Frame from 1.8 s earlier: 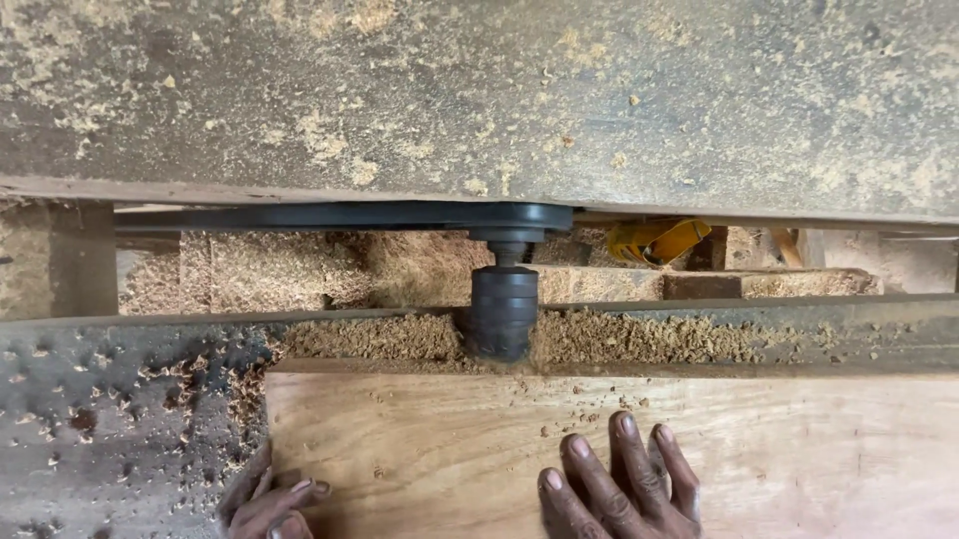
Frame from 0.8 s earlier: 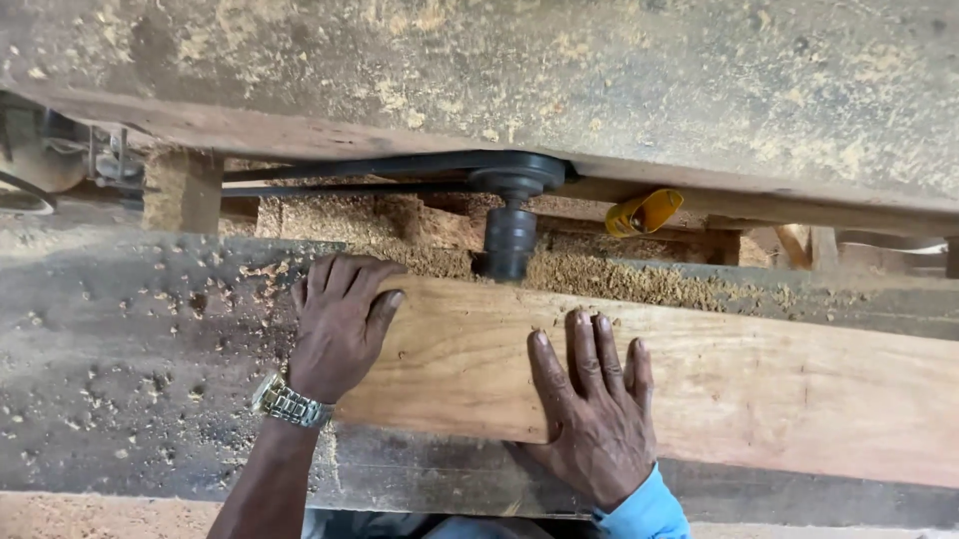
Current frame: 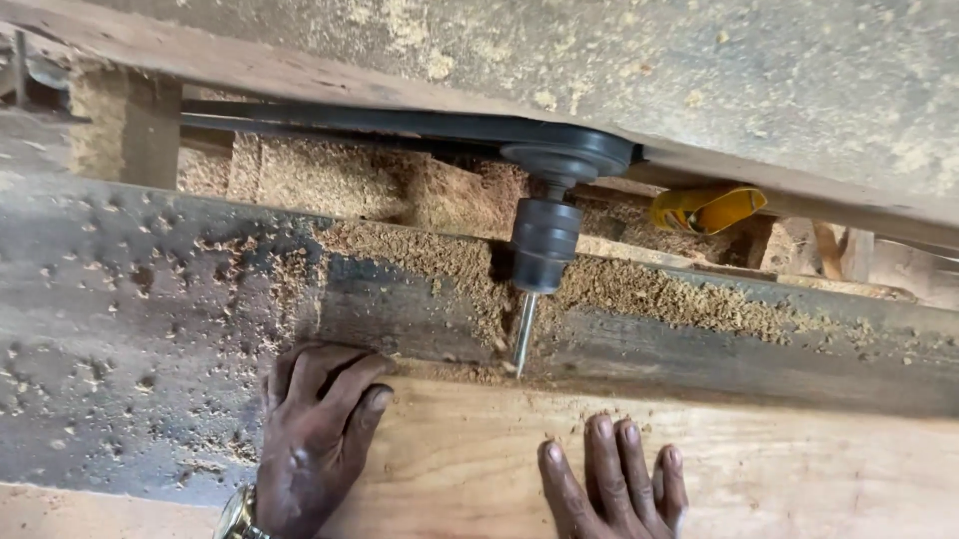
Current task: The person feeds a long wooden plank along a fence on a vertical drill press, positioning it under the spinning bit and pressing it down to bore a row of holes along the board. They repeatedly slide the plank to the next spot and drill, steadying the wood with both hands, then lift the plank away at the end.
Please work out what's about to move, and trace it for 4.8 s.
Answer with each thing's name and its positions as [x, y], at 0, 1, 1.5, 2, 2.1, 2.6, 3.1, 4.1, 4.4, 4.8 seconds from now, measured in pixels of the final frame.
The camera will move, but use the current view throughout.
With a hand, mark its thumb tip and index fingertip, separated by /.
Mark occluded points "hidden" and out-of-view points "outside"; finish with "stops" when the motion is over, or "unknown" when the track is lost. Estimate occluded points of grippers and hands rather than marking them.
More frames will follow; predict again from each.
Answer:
long wooden plank: [659, 472] [634, 467] [631, 466] [628, 460] [630, 460] [643, 455] [648, 439] [666, 405] [667, 415] [659, 464]
left hand: [388, 392]/[384, 363] [386, 400]/[384, 371] [390, 397]/[388, 370] [389, 391]/[388, 362] [390, 388]/[389, 357] [392, 378]/[388, 346] [391, 365]/[383, 338] [410, 309]/[407, 271] [395, 312]/[395, 282] [385, 386]/[382, 356]
right hand: [551, 470]/[557, 440] [571, 476]/[552, 455] [572, 466]/[555, 455] [553, 466]/[555, 446] [553, 466]/[553, 445] [557, 461]/[557, 442] [595, 439]/[562, 432] [604, 404]/[583, 394] [547, 433]/[570, 386] [568, 456]/[561, 446]

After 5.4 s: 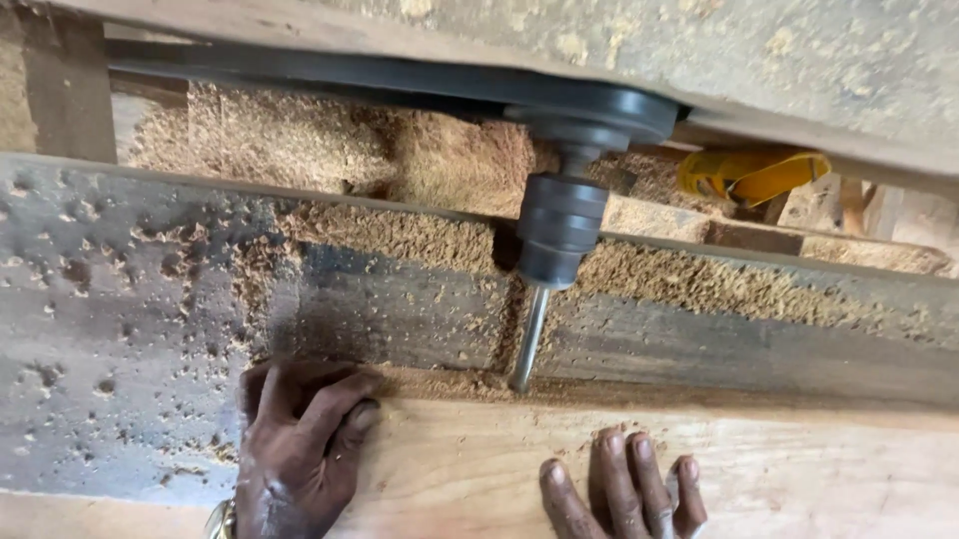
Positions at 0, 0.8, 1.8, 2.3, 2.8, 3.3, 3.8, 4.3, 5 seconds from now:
long wooden plank: [659, 475] [648, 476] [645, 486] [648, 471] [671, 452] [696, 456] [674, 491] [679, 466] [741, 507]
left hand: [372, 408]/[370, 379] [370, 396]/[371, 370] [372, 401]/[369, 379] [373, 383]/[367, 358] [381, 346]/[377, 315] [389, 325]/[385, 298] [365, 386]/[361, 357] [373, 340]/[369, 306] [373, 344]/[367, 319]
right hand: [585, 465]/[559, 462] [576, 466]/[560, 457] [553, 464]/[553, 460] [566, 452]/[557, 448] [556, 437]/[569, 418] [541, 448]/[571, 409] [541, 459]/[553, 448] [545, 441]/[562, 412] [522, 503]/[562, 440]

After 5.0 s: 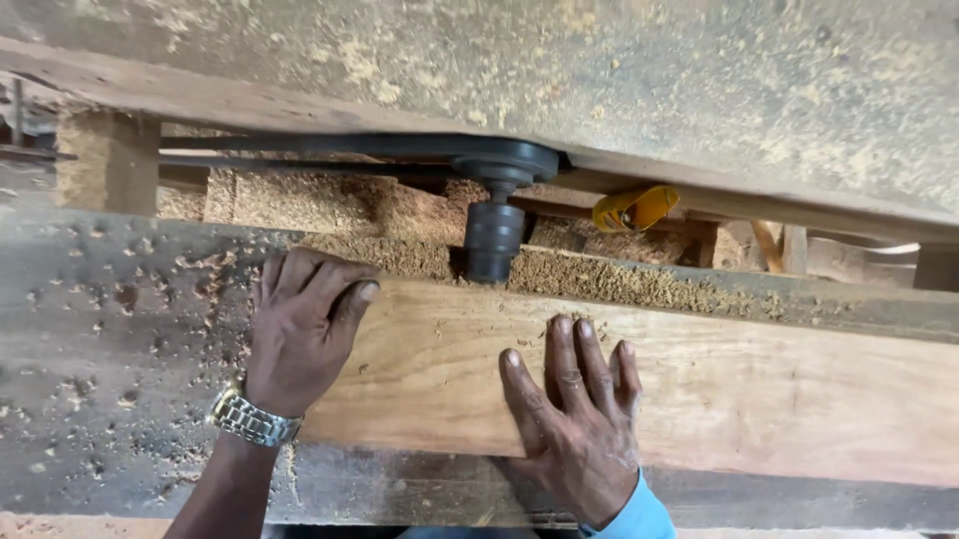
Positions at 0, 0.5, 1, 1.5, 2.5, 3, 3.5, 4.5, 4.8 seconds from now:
long wooden plank: [637, 386] [602, 422] [583, 431] [562, 416] [563, 398] [570, 401] [567, 380] [575, 411] [575, 412]
left hand: [370, 293]/[365, 280] [360, 362]/[356, 343] [346, 396]/[345, 376] [349, 401]/[345, 375] [349, 386]/[347, 362] [349, 387]/[347, 365] [348, 357]/[342, 334] [346, 392]/[346, 370] [350, 394]/[349, 374]
right hand: [487, 432]/[508, 354] [471, 471]/[491, 404] [519, 445]/[490, 439] [539, 461]/[492, 451] [506, 452]/[491, 430] [514, 443]/[489, 426] [521, 419]/[492, 406] [526, 450]/[495, 434] [516, 445]/[494, 432]

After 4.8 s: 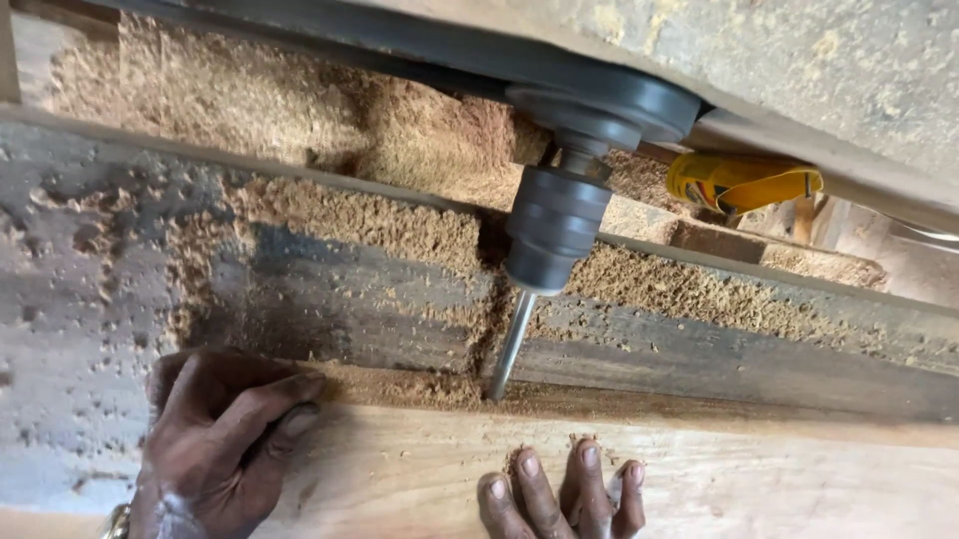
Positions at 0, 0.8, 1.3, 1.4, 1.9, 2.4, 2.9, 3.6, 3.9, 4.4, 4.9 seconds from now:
long wooden plank: [614, 476] [602, 461] [592, 461] [590, 455] [591, 445] [599, 454] [604, 454] [605, 449] [605, 449] [603, 440] [606, 441]
left hand: [314, 408]/[315, 380] [316, 392]/[310, 366] [298, 456]/[286, 415] [281, 500]/[265, 471] [250, 490]/[251, 445] [250, 510]/[261, 473] [243, 502]/[262, 473] [243, 491]/[253, 464] [249, 486]/[247, 466] [225, 498]/[247, 453] [225, 487]/[246, 443]
right hand: [518, 464]/[500, 466] [516, 459]/[500, 456] [521, 453]/[499, 453] [522, 454]/[499, 449] [538, 445]/[501, 438] [542, 448]/[505, 439] [538, 451]/[508, 441] [531, 441]/[507, 433] [537, 437]/[507, 433] [535, 436]/[508, 427] [531, 434]/[513, 426]

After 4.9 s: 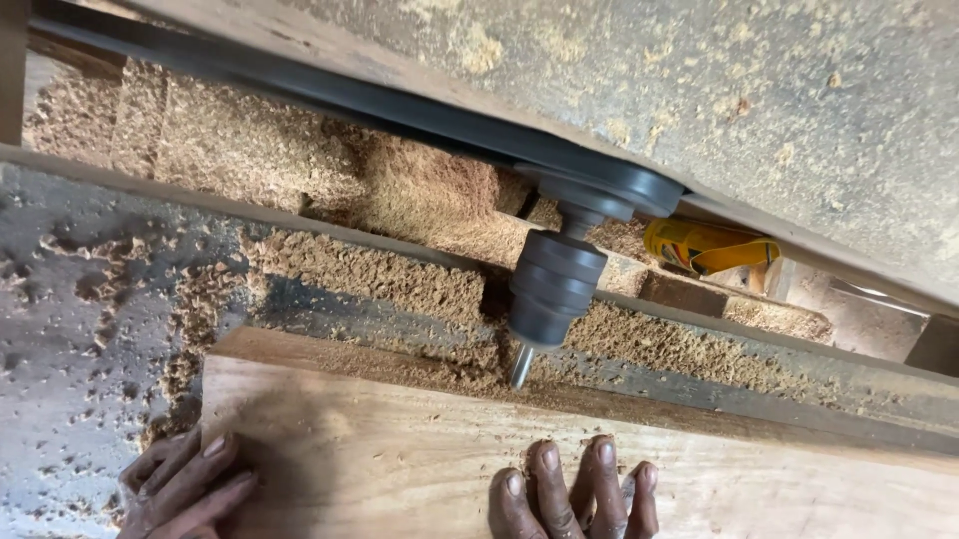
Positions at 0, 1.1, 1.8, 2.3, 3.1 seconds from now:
long wooden plank: [599, 472] [617, 460] [699, 519] outside outside
left hand: [218, 522]/[239, 476] [212, 464]/[228, 434] [399, 428]/[381, 336] [412, 450]/[394, 388] unknown
right hand: [530, 466]/[517, 459] [541, 437]/[541, 444] outside/[559, 454] outside/[541, 505] outside/[527, 537]

